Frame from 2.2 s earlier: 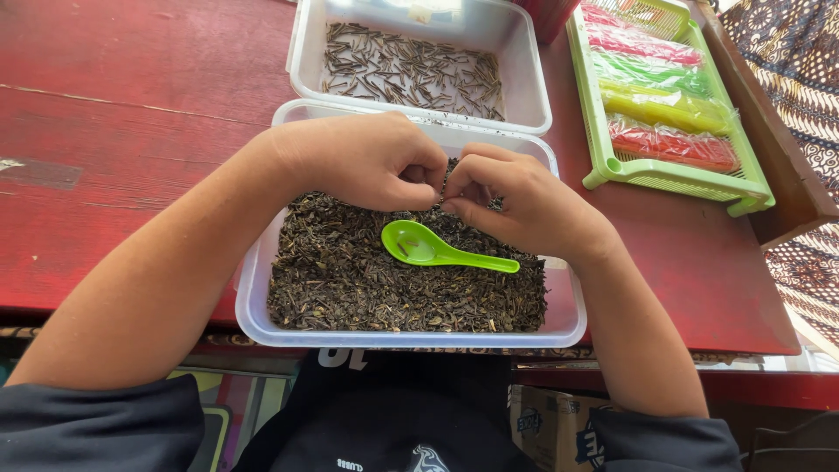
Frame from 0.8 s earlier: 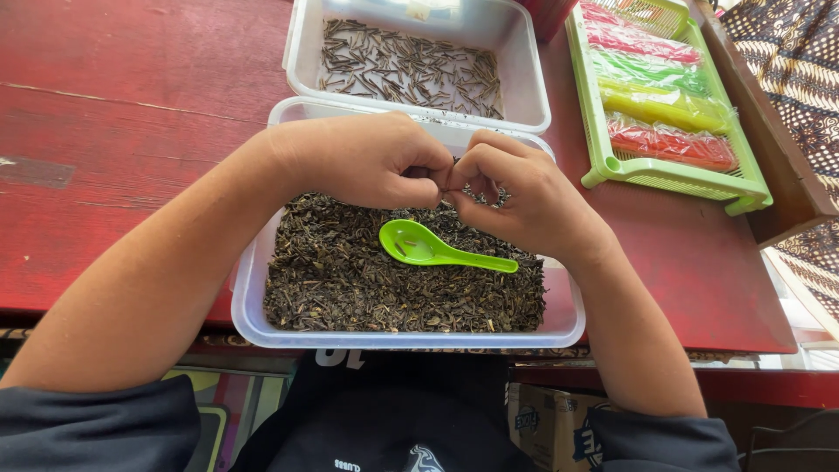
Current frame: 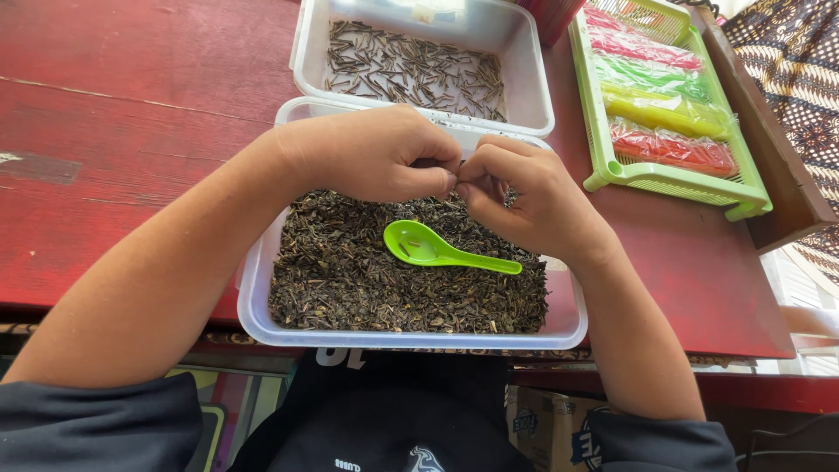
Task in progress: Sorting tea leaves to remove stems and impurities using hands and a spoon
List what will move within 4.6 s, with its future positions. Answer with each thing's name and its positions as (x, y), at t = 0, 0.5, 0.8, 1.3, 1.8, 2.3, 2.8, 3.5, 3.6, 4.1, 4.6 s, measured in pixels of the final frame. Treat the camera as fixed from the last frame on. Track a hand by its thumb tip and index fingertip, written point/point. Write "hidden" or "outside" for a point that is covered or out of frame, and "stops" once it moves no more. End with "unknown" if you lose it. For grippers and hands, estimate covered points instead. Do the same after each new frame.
small brown tea stem: (456, 184) (455, 182) (452, 185) (450, 186) (453, 185) (460, 187) (463, 187) (452, 226) (411, 239) stops
left hand: (448, 181)/(436, 194) (443, 185)/(430, 191) (440, 189)/(425, 194) (435, 191)/(425, 195) (435, 192)/(425, 196) (437, 192)/(426, 196) (440, 189)/(428, 196) (463, 162)/(439, 195) (470, 156)/(438, 197) (474, 123)/(424, 171) (471, 136)/(417, 159)
right hand: (460, 185)/(470, 191) (459, 185)/(464, 185) (458, 189)/(462, 188) (457, 189)/(458, 190) (460, 187)/(463, 190) (457, 192)/(467, 195) (461, 189)/(469, 193) (451, 227)/(459, 230) (448, 221)/(453, 223) (522, 128)/(533, 153) (549, 115)/(556, 140)

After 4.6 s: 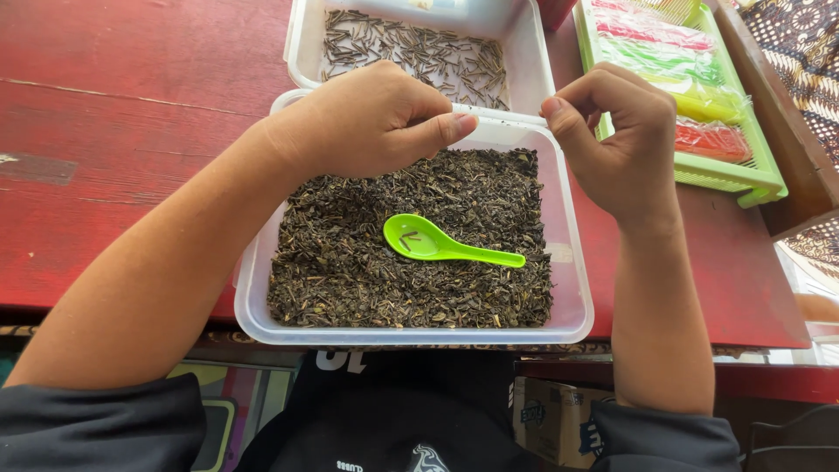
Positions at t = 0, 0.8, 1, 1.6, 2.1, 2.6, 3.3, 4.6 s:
left hand: (469, 125)/(415, 150) (473, 131)/(420, 152) (473, 135)/(414, 146) (470, 139)/(412, 146) (471, 142)/(411, 148) (458, 150)/(414, 150) (455, 152)/(409, 152) (446, 152)/(408, 156)
right hand: (551, 102)/(559, 127) (538, 130)/(539, 133) (512, 153)/(514, 155) (496, 218)/(491, 207) (493, 213)/(487, 207) (489, 183)/(492, 182) (493, 194)/(497, 194) (459, 216)/(445, 210)

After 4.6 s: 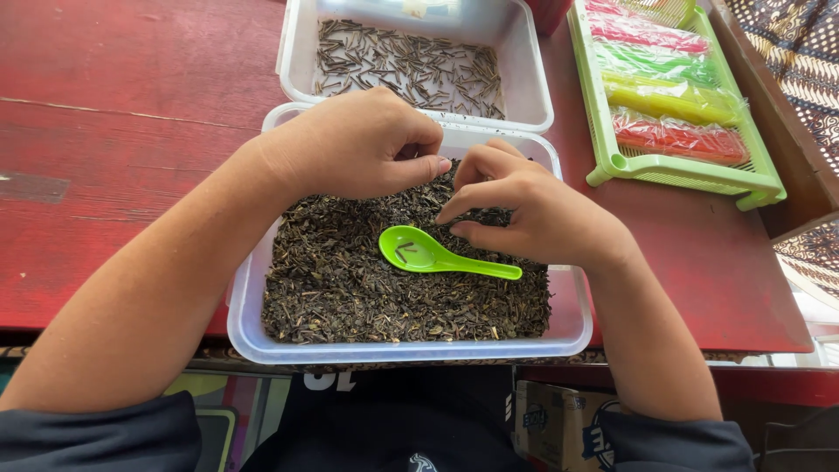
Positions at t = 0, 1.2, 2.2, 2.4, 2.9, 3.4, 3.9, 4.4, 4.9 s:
left hand: (437, 165)/(399, 169) (435, 168)/(402, 174) (323, 226)/(314, 223) (343, 223)/(330, 217) (395, 239)/(394, 233) (371, 222)/(350, 220) (342, 227)/(337, 222) (350, 222)/(340, 224) (353, 210)/(329, 205)
right hand: (451, 230)/(437, 225) (450, 232)/(440, 233) (462, 216)/(452, 213) (462, 213)/(456, 210) (460, 210)/(463, 211) (462, 212)/(463, 214) stops

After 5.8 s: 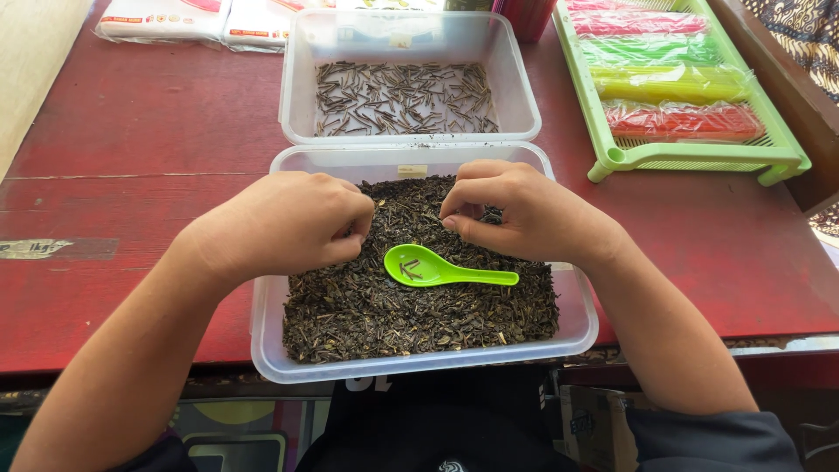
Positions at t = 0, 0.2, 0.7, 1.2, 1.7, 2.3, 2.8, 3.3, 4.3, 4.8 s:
left hand: (354, 240)/(343, 242) (366, 234)/(343, 238) (383, 173)/(359, 175) (345, 181)/(328, 191) (331, 206)/(328, 194) (355, 210)/(348, 197) (402, 266)/(399, 240) (384, 227)/(383, 219) (390, 225)/(391, 210) (390, 224)/(396, 213)

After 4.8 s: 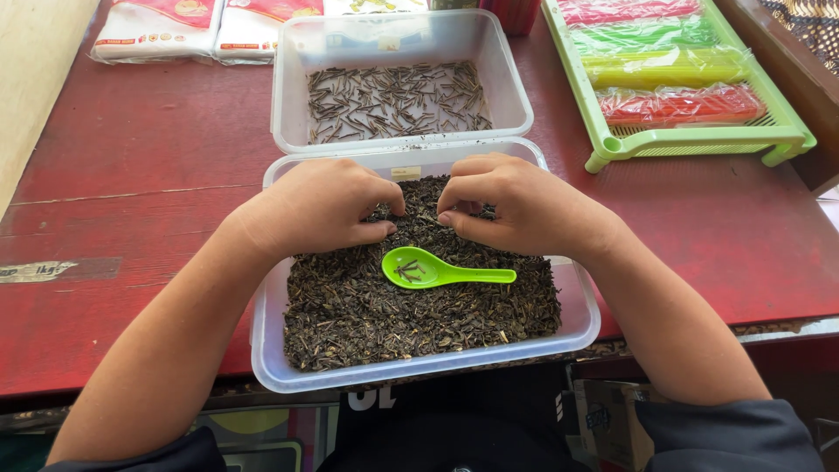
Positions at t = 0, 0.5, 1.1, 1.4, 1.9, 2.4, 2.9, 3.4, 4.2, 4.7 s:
left hand: (386, 227)/(392, 216) (386, 234)/(392, 215) (389, 230)/(392, 214) (388, 224)/(390, 209) (400, 246)/(390, 231) (405, 256)/(387, 244) (397, 214)/(388, 212) (401, 187)/(384, 209) (382, 203)/(342, 226) (359, 245)/(369, 225)
right hand: (445, 219)/(456, 221) (447, 218)/(457, 222) (449, 217)/(457, 219) (449, 216)/(459, 220) (450, 211)/(462, 215) (452, 201)/(461, 207) (474, 169)/(479, 178) (474, 155)/(455, 190) (448, 208)/(473, 223) (449, 208)/(480, 225)

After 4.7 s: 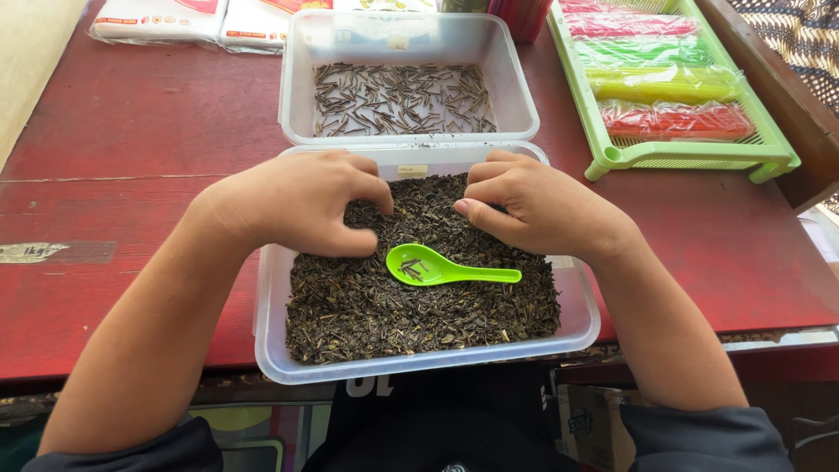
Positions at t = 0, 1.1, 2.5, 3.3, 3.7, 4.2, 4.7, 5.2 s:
left hand: (369, 239)/(378, 219) (347, 230)/(372, 218) (352, 234)/(380, 221) (358, 258)/(391, 227) (365, 240)/(383, 231) (390, 206)/(391, 197) (395, 203)/(388, 202) (400, 180)/(376, 184)
right hand: (459, 206)/(488, 225) (459, 208)/(487, 222) (475, 170)/(481, 184) (465, 194)/(473, 201) (467, 197)/(471, 208) (527, 289)/(490, 281) (517, 304)/(493, 278) (500, 249)/(504, 244)

